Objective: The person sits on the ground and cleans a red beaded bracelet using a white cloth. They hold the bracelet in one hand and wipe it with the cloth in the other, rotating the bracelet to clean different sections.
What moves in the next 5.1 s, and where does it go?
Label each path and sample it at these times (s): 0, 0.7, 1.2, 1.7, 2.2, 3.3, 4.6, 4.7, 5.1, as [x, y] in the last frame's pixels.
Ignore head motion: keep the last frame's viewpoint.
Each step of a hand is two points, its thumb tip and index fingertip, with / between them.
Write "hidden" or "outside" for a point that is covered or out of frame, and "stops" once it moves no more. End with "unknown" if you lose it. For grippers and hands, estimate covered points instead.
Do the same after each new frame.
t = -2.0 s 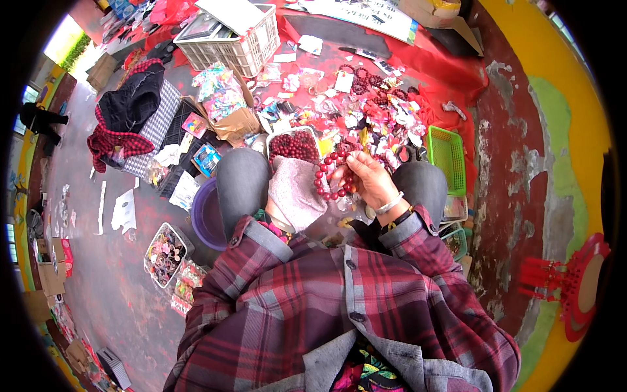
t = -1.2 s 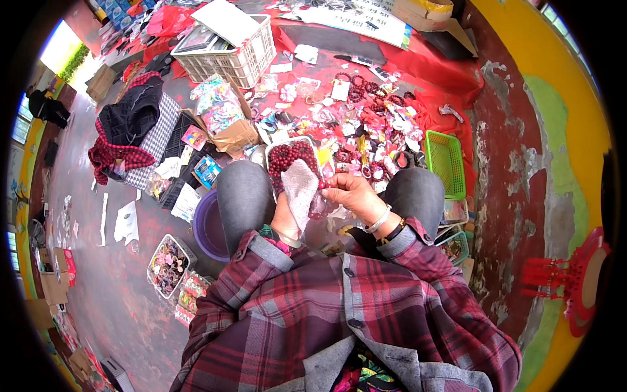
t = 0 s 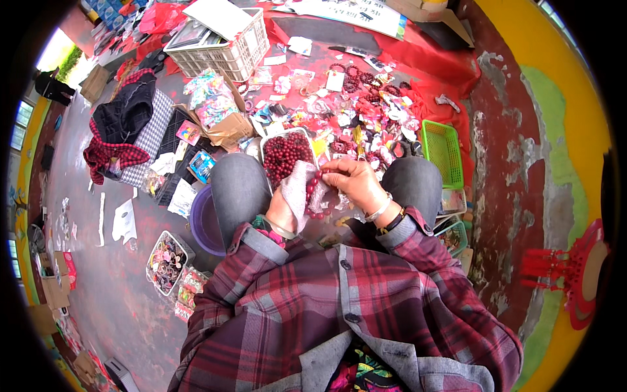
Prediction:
red beaded bracelet: [315, 194] [315, 195] [320, 182] [315, 198] [323, 181] [313, 183] [317, 194] stops
left hand: [304, 171]/[322, 170] [296, 166]/[319, 174] [297, 165]/[319, 169] [299, 172]/[320, 178] [299, 160]/[325, 167] [294, 163]/[311, 163] [302, 176]/[318, 176] stops
right hand: [324, 177]/[321, 169] [321, 181]/[318, 177] [336, 161]/[333, 164] [319, 183]/[318, 182] [336, 161]/[334, 164] [325, 172]/[329, 170] [318, 189]/[319, 181] stops

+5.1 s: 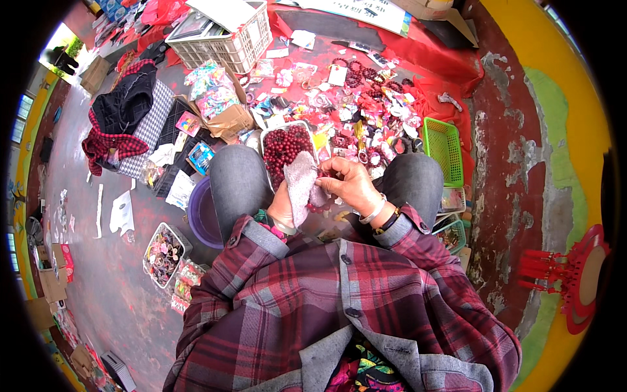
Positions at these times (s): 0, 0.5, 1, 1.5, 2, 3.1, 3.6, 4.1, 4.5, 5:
red beaded bracelet: [320, 189] [322, 187] [321, 190] [324, 195] [326, 186] [322, 192] [316, 186] [337, 165] [364, 145] [359, 148]
pinkish-white cloth: [301, 184] [300, 184] [300, 189] [301, 185] [301, 184] [298, 188] [291, 185] [293, 187] [275, 163] [282, 182]
left hand: [305, 169]/[321, 169] [304, 166]/[320, 165] [304, 167]/[322, 177] [304, 170]/[318, 165] [304, 158]/[323, 170] [307, 167]/[322, 177] [296, 163]/[315, 168] [295, 148]/[325, 153] [275, 147]/[304, 137] [259, 163]/[273, 138]
right hand: [318, 182]/[317, 173] [324, 172]/[323, 168] [320, 179]/[318, 174] [325, 180]/[326, 175] [329, 166]/[328, 168] [323, 171]/[321, 172] [325, 167]/[321, 167] [360, 140]/[347, 147] [385, 129]/[373, 131] [378, 132]/[365, 133]

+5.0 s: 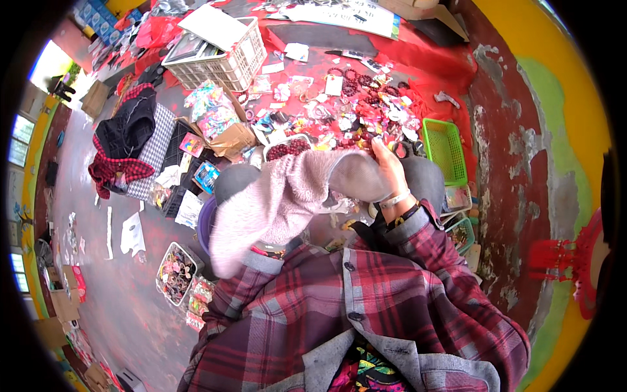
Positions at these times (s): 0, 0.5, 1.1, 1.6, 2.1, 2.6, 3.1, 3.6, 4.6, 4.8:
red beaded bracelet: [359, 157] [354, 160] [343, 188] [327, 193] [326, 197] [327, 206] [316, 204] [323, 219] [333, 201] [333, 199]
pinkish-white cloth: [286, 196] [276, 200] [285, 205] [290, 204] [297, 210] [299, 213] [306, 203] [306, 208] stops
left hand: [263, 180]/[274, 154] [293, 182]/[293, 158] [324, 187]/[325, 173] [339, 193]/[335, 177] [298, 177]/[319, 176] [309, 187]/[316, 178] [298, 180]/[315, 170] [322, 193]/[324, 172] [342, 204]/[340, 176] [329, 195]/[333, 174]
right hand: [376, 140]/[364, 142] [373, 141]/[361, 145] [354, 152]/[336, 162] [328, 170]/[325, 176] [331, 167]/[322, 162] [327, 172]/[313, 178] [350, 151]/[336, 157] [334, 187]/[322, 169] [340, 161]/[332, 166] [328, 175]/[321, 171]

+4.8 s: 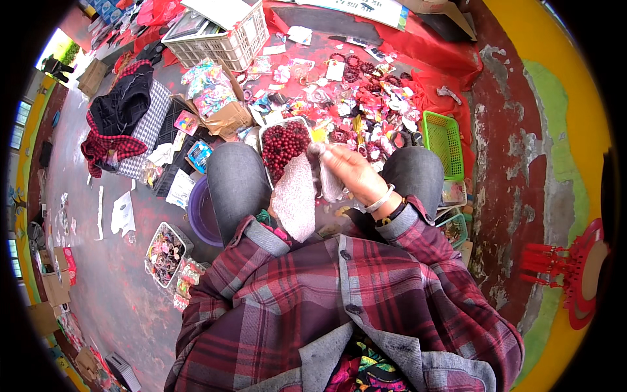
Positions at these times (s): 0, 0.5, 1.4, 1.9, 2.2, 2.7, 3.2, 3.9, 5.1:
red beaded bracelet: [328, 184] [328, 179] [330, 180] [309, 193] [324, 176] [317, 171] [312, 178] [300, 150] [317, 188]
pinkish-white cloth: [301, 193] [303, 198] [300, 199] [298, 191] [298, 195] [298, 191] [294, 187] [291, 184] [297, 188]
left hand: [324, 179]/[329, 157] [336, 194]/[333, 170] [329, 200]/[325, 164] [292, 169]/[308, 161] [326, 189]/[325, 164] [315, 187]/[316, 166] [316, 178]/[307, 157] [299, 163]/[305, 149] [296, 164]/[307, 159]
right hand: [324, 158]/[317, 154] [340, 142]/[333, 157] [341, 143]/[334, 158] [324, 180]/[312, 163] [330, 155]/[328, 156] [322, 170]/[315, 162] [343, 142]/[328, 146] [333, 160]/[318, 147] [330, 164]/[322, 141]

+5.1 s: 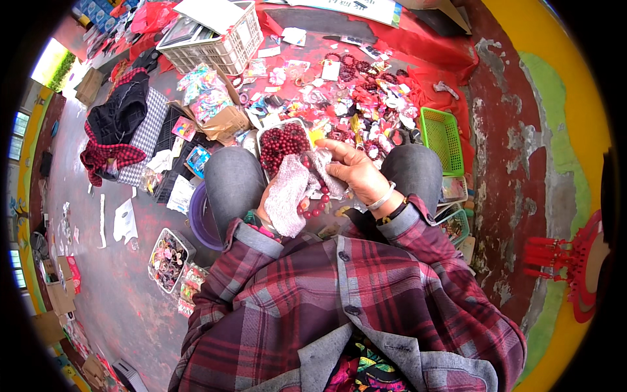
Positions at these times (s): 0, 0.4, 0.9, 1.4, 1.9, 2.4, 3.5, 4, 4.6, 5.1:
red beaded bracelet: [315, 190] [312, 200] [323, 182] [323, 177] [326, 188] hidden [321, 174] [308, 179] [307, 217] [316, 178]
pinkish-white cloth: [295, 191] [295, 191] [295, 197] [289, 185] [301, 194] [296, 186] [297, 194] [301, 179] [301, 196] [295, 193]
left hand: [293, 167]/[304, 161] [292, 171]/[305, 170] [318, 197]/[320, 171] [311, 181]/[313, 166] [303, 167]/[321, 162] [315, 176]/[331, 164] [335, 189]/[336, 174] [291, 162]/[311, 159] [298, 177]/[314, 176] [316, 178]/[319, 165]
right hand: [327, 166]/[318, 142] [320, 173]/[311, 162] [333, 163]/[326, 157] [339, 157]/[334, 155] [344, 171]/[334, 169] [346, 145]/[338, 145] [332, 153]/[327, 155] [360, 133]/[347, 137] [319, 180]/[307, 169] [336, 154]/[330, 152]

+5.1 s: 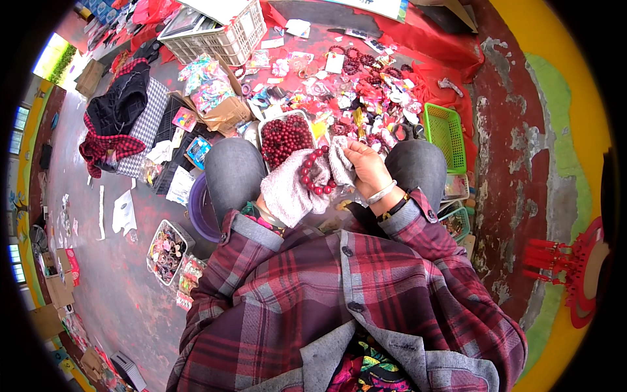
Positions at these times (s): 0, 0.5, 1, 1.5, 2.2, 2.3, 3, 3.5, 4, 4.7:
red beaded bracelet: [319, 171] [313, 201] [314, 181] [319, 174] [316, 172] [316, 174] [318, 193] [325, 173] [326, 177] [328, 154]
pinkish-white cloth: [298, 185] [308, 185] [303, 184] [302, 187] [308, 185] [306, 184] [312, 187] [312, 185] [299, 185] [303, 183]
left hand: [320, 171]/[323, 158] [302, 167]/[316, 160] [304, 163]/[317, 156] [325, 183]/[329, 161] [299, 167]/[315, 160] [297, 165]/[314, 157] [307, 172]/[319, 165] [305, 167]/[318, 157] [294, 163]/[309, 159] [301, 156]/[324, 150]
right hand: [340, 147]/[334, 145] [325, 160]/[318, 160] [332, 158]/[322, 149] [337, 148]/[330, 146] [330, 155]/[318, 155] [336, 153]/[323, 147] [326, 157]/[320, 159] [339, 145]/[330, 145] [325, 159]/[325, 157] [350, 137]/[330, 141]

